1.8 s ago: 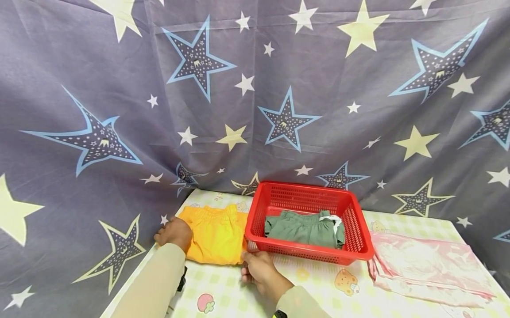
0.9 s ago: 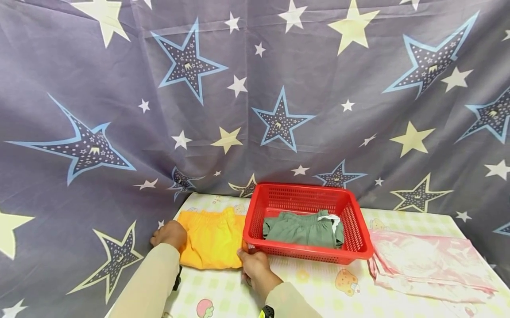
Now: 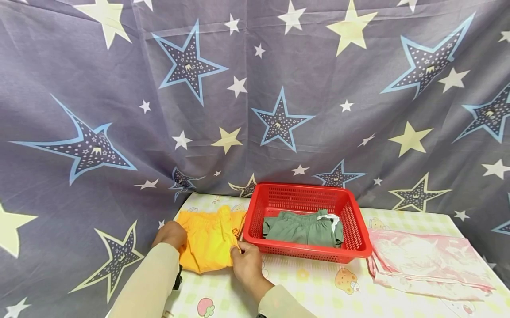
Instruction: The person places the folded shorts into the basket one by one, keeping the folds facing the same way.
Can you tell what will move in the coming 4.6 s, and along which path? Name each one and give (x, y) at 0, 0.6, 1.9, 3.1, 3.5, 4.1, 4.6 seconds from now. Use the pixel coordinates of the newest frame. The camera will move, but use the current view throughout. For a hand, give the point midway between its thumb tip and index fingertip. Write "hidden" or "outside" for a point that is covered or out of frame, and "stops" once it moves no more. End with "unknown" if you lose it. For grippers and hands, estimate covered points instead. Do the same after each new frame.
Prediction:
folded yellow shorts: (209, 240) (206, 234) (230, 220) (231, 227) (231, 227) (240, 221) (257, 218)
left hand: (173, 238) (171, 226) (192, 216) (196, 222) (193, 222) (197, 211) (212, 206)
right hand: (225, 243) (220, 241) (253, 222) (257, 216) (258, 216) (273, 213) (291, 211)

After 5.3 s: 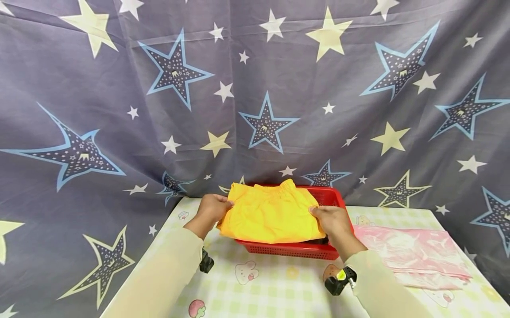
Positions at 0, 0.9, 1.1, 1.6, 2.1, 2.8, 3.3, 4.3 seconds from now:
folded yellow shorts: (271, 213) (289, 210) (290, 210) (291, 212) (292, 217) (289, 217) (293, 221) (293, 217)
left hand: (226, 203) (243, 198) (246, 197) (251, 198) (252, 202) (268, 212) (266, 224) (306, 222)
right hand: (305, 208) (323, 206) (324, 207) (323, 209) (321, 215) (299, 204) (303, 225) (361, 197)

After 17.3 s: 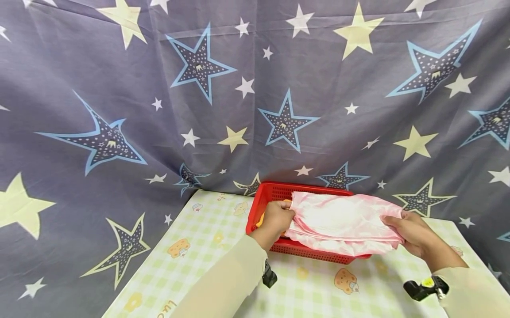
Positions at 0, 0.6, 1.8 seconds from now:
folded pink satin shorts: (343, 223) (319, 217) (307, 220)
left hand: (287, 208) (268, 202) (268, 196)
right hand: (369, 216) (344, 210) (335, 196)

